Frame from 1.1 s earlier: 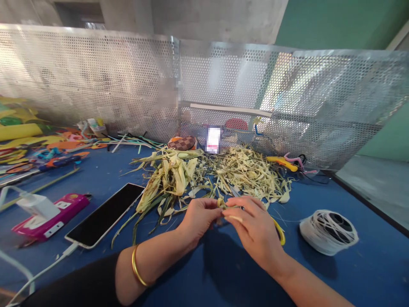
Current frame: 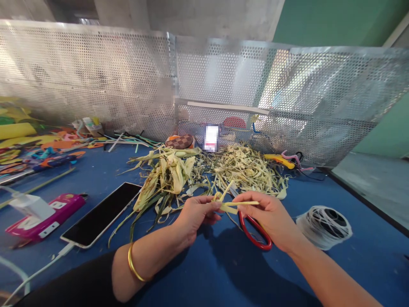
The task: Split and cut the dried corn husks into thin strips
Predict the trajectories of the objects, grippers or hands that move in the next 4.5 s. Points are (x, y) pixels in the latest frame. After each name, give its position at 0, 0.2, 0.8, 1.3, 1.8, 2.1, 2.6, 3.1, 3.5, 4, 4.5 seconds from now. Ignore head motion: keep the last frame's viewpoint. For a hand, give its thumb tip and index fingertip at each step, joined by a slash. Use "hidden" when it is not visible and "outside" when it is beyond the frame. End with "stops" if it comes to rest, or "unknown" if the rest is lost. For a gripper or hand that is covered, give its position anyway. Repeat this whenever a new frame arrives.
woven corn husk strips: (223, 206) (228, 207) (228, 212) (229, 213) (230, 218) (232, 224) (237, 235) (236, 241) (229, 220) (222, 208) (222, 204)
left hand: (222, 204)/(221, 203) (228, 208)/(227, 209) (225, 212)/(227, 215) (225, 212)/(226, 217) (226, 222)/(230, 227) (228, 228)/(232, 236) (243, 243)/(238, 247) (242, 250)/(241, 259) (234, 222)/(230, 228) (231, 214)/(221, 222) (231, 208)/(226, 208)
right hand: (237, 206)/(234, 205) (238, 198)/(235, 208) (227, 214)/(231, 222) (230, 216)/(232, 223) (230, 207)/(228, 211) (230, 214)/(232, 219) (235, 204)/(237, 210) (230, 206)/(233, 213) (234, 211)/(236, 220) (221, 232)/(214, 229) (226, 226)/(220, 226)

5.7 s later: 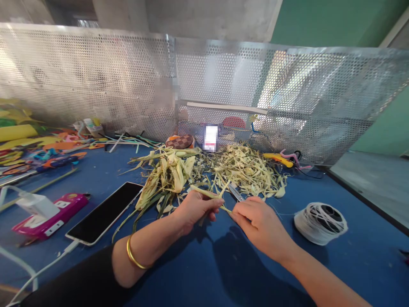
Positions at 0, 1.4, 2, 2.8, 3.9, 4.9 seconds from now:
woven corn husk strips: (219, 200) (228, 225) (233, 234) (220, 204) stops
left hand: (228, 200)/(221, 206) (230, 230)/(231, 243) (241, 228)/(237, 243) (229, 203)/(225, 211) (227, 206)/(224, 201) (228, 205)/(227, 204)
right hand: (232, 211)/(241, 228) (224, 213)/(225, 219) (233, 204)/(230, 213) (237, 206)/(229, 198) (227, 224)/(216, 213) (236, 205)/(232, 197)

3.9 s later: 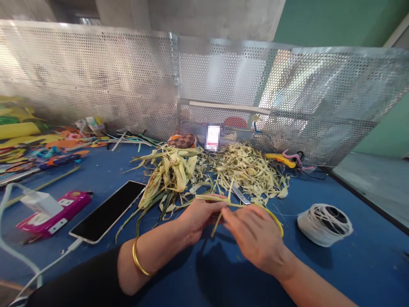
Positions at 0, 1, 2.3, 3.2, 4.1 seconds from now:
woven corn husk strips: (226, 203) (223, 204) (234, 230) (225, 205) (226, 205)
left hand: (230, 206)/(227, 201) (231, 205)/(230, 203) (242, 233)/(230, 244) (231, 199)/(228, 207) (229, 202)/(229, 206)
right hand: (231, 224)/(220, 212) (240, 205)/(236, 197) (232, 206)/(238, 219) (233, 217)/(223, 215) (240, 207)/(234, 215)

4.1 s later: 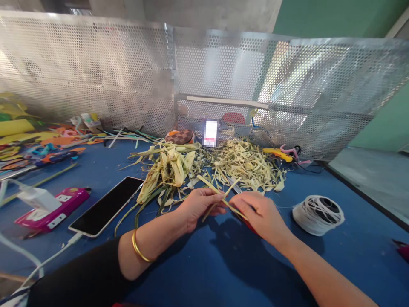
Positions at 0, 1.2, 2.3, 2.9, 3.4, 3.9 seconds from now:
woven corn husk strips: (223, 199) (230, 200) (224, 209) (229, 222) (225, 207) (225, 204)
left hand: (226, 196)/(226, 199) (234, 202)/(236, 202) (232, 198)/(224, 212) (236, 220)/(226, 233) (224, 205)/(225, 216) (225, 207)/(229, 211)
right hand: (236, 200)/(231, 208) (230, 202)/(227, 210) (237, 195)/(238, 202) (241, 198)/(238, 201) (235, 207)/(228, 206) (232, 206)/(230, 213)

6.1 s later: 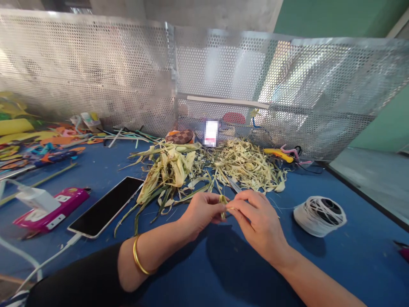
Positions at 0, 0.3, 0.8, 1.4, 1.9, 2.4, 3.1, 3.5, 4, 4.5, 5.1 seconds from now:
woven corn husk strips: (223, 205) (228, 210) (227, 201) (229, 205) (229, 207) (229, 208) (236, 224) (236, 224) (227, 209) (223, 202) (227, 203)
left hand: (231, 207)/(232, 208) (238, 215)/(235, 220) (230, 203)/(227, 201) (233, 208)/(232, 203) (229, 208)/(231, 208) (227, 211)/(231, 218) (240, 234)/(239, 236) (243, 232)/(235, 239) (237, 210)/(231, 216) (237, 207)/(229, 214) (235, 202)/(229, 207)
right hand: (234, 207)/(227, 210) (235, 204)/(236, 210) (234, 203)/(236, 206) (235, 198)/(237, 203) (234, 206)/(239, 217) (233, 202)/(232, 201) (233, 199)/(236, 207) (233, 200)/(235, 208) (233, 205)/(236, 214) (221, 223)/(216, 220) (227, 228)/(217, 220)

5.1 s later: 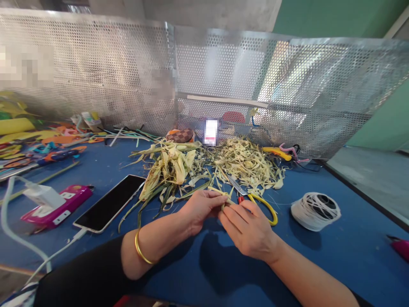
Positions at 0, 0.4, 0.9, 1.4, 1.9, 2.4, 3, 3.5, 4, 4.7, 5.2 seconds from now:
woven corn husk strips: (227, 199) (225, 199) (225, 196) (226, 196) (225, 205) (225, 210) (234, 223) (233, 213) (231, 210) (226, 195) (224, 194)
left hand: (234, 197)/(229, 203) (230, 194)/(228, 199) (236, 200)/(226, 203) (231, 189)/(225, 201) (237, 201)/(225, 208) (234, 209)/(228, 214) (243, 218)/(233, 229) (238, 203)/(233, 218) (240, 207)/(235, 216) (233, 199)/(228, 194) (229, 196)/(225, 193)
right hand: (226, 222)/(217, 215) (226, 223)/(215, 218) (230, 206)/(236, 219) (241, 192)/(238, 189) (231, 204)/(235, 215) (235, 205)/(242, 219) (230, 203)/(235, 209) (238, 192)/(236, 201) (239, 196)/(240, 207) (228, 217)/(219, 213) (233, 210)/(222, 205)

